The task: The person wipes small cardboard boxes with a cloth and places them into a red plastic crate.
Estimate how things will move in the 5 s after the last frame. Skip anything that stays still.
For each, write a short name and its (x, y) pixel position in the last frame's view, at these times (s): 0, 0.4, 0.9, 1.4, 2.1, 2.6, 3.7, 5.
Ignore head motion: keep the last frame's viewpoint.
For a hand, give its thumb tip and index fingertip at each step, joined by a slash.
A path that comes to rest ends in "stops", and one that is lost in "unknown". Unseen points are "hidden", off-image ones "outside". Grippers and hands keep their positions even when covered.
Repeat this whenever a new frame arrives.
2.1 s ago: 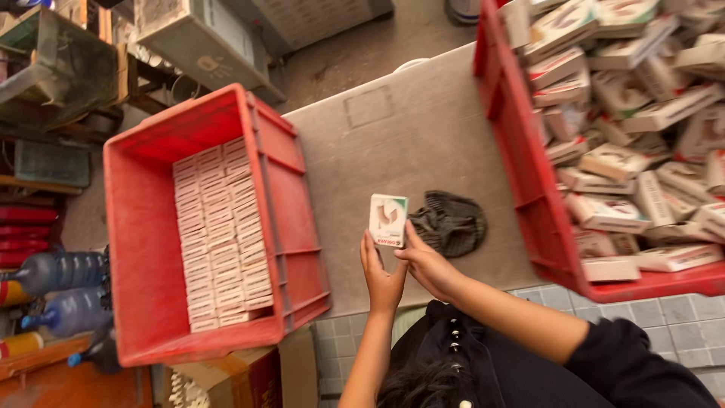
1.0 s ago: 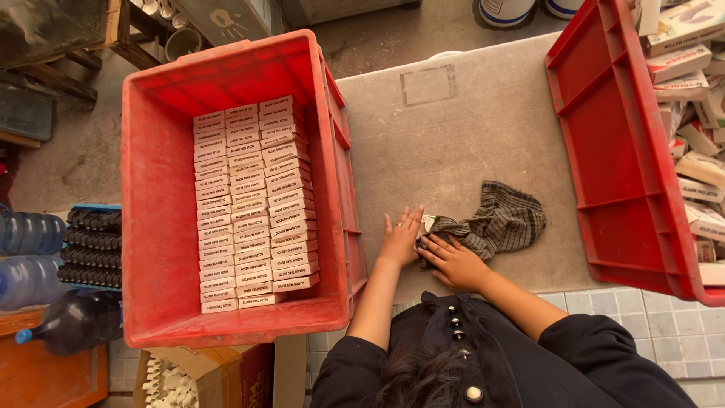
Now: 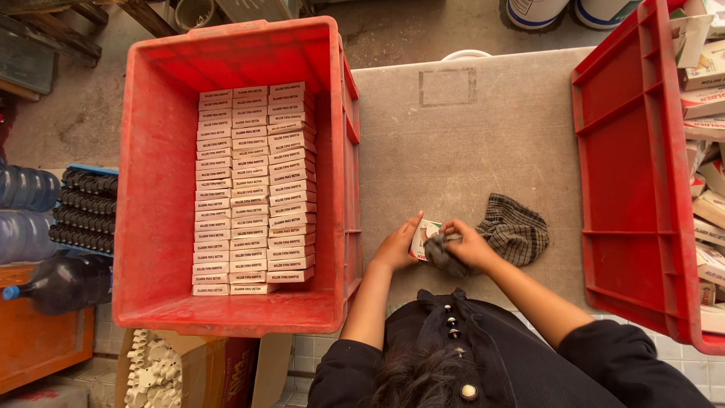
right hand: (445, 247)/(439, 229) (434, 272)/(422, 253) (440, 274)/(425, 253) (445, 261)/(416, 253) (431, 257)/(407, 243) (424, 235)/(418, 231) (442, 267)/(425, 265) (444, 257)/(418, 248)

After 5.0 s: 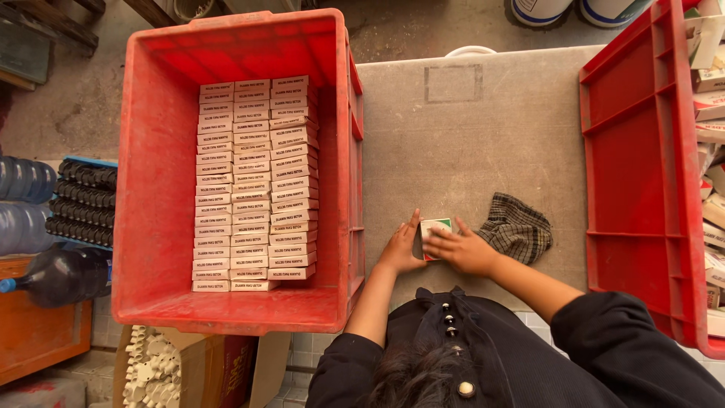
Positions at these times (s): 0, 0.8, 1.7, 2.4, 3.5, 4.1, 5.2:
right hand: (446, 254)/(421, 245) (434, 254)/(413, 234) (436, 239)/(418, 218) (440, 262)/(418, 243) (437, 262)/(415, 253) (436, 237)/(419, 221) (446, 249)/(425, 235)

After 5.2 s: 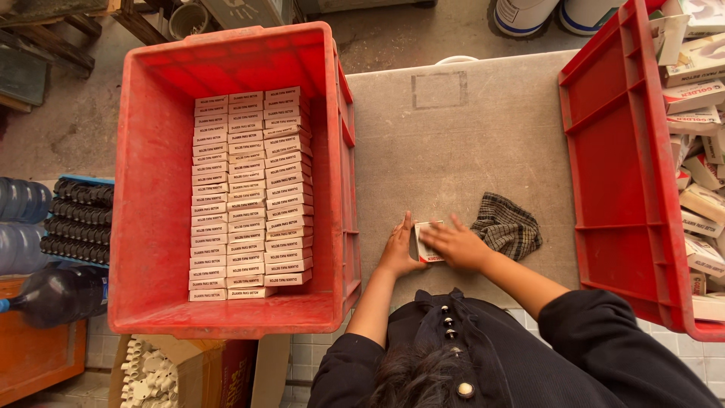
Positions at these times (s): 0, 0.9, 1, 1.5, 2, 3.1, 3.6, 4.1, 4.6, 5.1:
small white cardboard box with green corner: (429, 241) (430, 237) (428, 240) (431, 239) (426, 236) (422, 243) (423, 239) (417, 241) stops
right hand: (439, 249)/(417, 235) (428, 257)/(414, 252) (434, 245)/(416, 235) (440, 262)/(417, 252) (464, 224)/(459, 207) (432, 229)/(411, 224) (438, 237)/(418, 234) (448, 216)/(427, 210) (439, 253)/(419, 248) (427, 255)/(408, 253)

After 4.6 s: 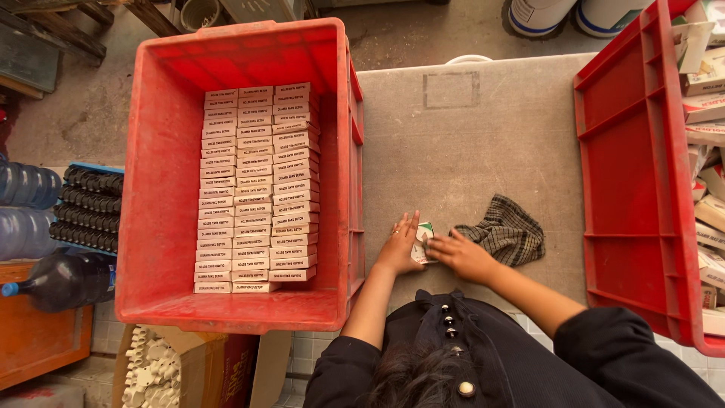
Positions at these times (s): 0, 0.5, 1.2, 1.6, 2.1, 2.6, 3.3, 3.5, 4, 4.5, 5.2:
left hand: (422, 270)/(417, 210) (421, 267)/(402, 215) (425, 271)/(410, 224) (422, 270)/(409, 223) (416, 269)/(407, 223) (422, 270)/(408, 223) (430, 268)/(401, 221) stops
right hand: (446, 255)/(425, 250) (433, 258)/(415, 255) (436, 262)/(419, 254) (427, 260)/(417, 240) (424, 267)/(406, 257) (430, 264)/(409, 256) (424, 235)/(409, 223) (416, 253)/(399, 237) (436, 270)/(411, 254) (430, 263)/(408, 248) (435, 249)/(424, 246)

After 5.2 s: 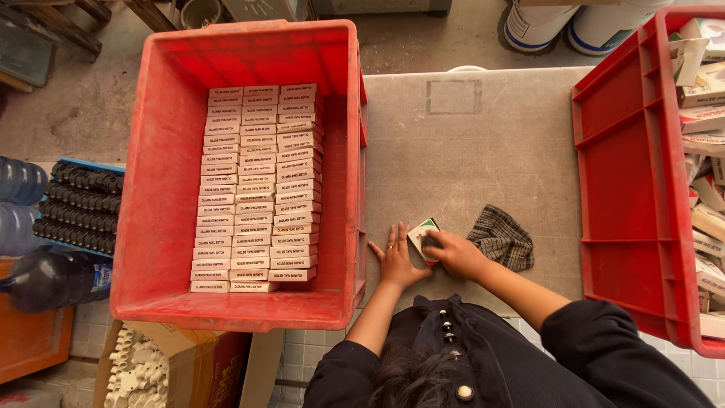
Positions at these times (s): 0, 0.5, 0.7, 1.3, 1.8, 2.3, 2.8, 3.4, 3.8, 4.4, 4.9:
small white cardboard box with green corner: (427, 240) (428, 237) (430, 240) (428, 248) (430, 241) (432, 242) (431, 243) (434, 245) (450, 237) stops
left hand: (434, 272)/(402, 223) (431, 270)/(401, 221) (427, 271)/(404, 219) (432, 279)/(414, 214) (440, 275)/(413, 224) (429, 271)/(409, 225) (436, 276)/(410, 226) (433, 274)/(423, 224) (447, 264)/(434, 228) (446, 261)/(428, 232) (450, 258)/(429, 230)
right hand: (436, 252)/(425, 249) (442, 265)/(426, 262) (470, 267)/(447, 267) (440, 243)/(425, 234) (438, 263)/(418, 242) (423, 267)/(410, 250) (432, 267)/(414, 260) (442, 221)/(437, 209) (474, 218)/(472, 206) (464, 250)/(441, 239) (475, 244)/(446, 234)

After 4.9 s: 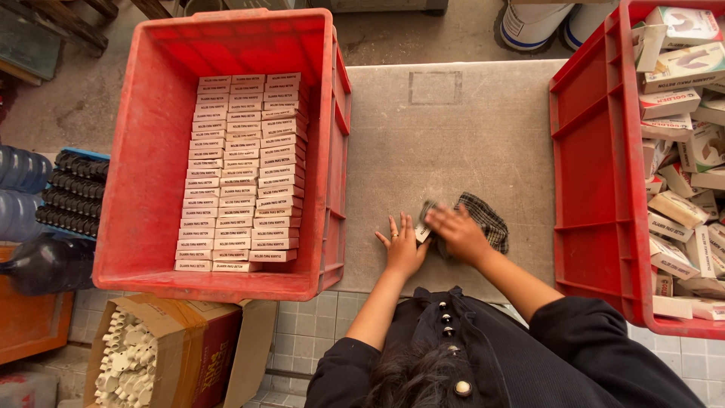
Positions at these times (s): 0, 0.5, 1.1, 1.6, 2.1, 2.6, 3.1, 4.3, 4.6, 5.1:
small white cardboard box with green corner: (425, 227) (424, 225) (424, 218) (421, 235) (418, 233) (412, 236) (398, 210) (283, 258) (279, 265) (273, 265)
dark plaid cloth: (475, 224) (475, 225) (469, 225) (472, 225) (472, 225) (479, 222) (478, 209) stops
left hand: (428, 243)/(409, 217) (428, 241)/(409, 219) (418, 239)/(412, 210) (413, 255)/(418, 208) (416, 256)/(407, 202) (417, 263)/(401, 215) (411, 235)/(374, 202) (267, 262)/(268, 261) (263, 261)/(265, 263) (259, 252)/(260, 254)
right hand: (451, 228)/(422, 217) (440, 222)/(422, 211) (457, 206)/(440, 191) (441, 242)/(413, 230) (431, 238)/(407, 229) (461, 224)/(450, 206) (443, 199)/(422, 212) (268, 264)/(300, 251) (276, 258)/(310, 243) (256, 236)/(284, 244)

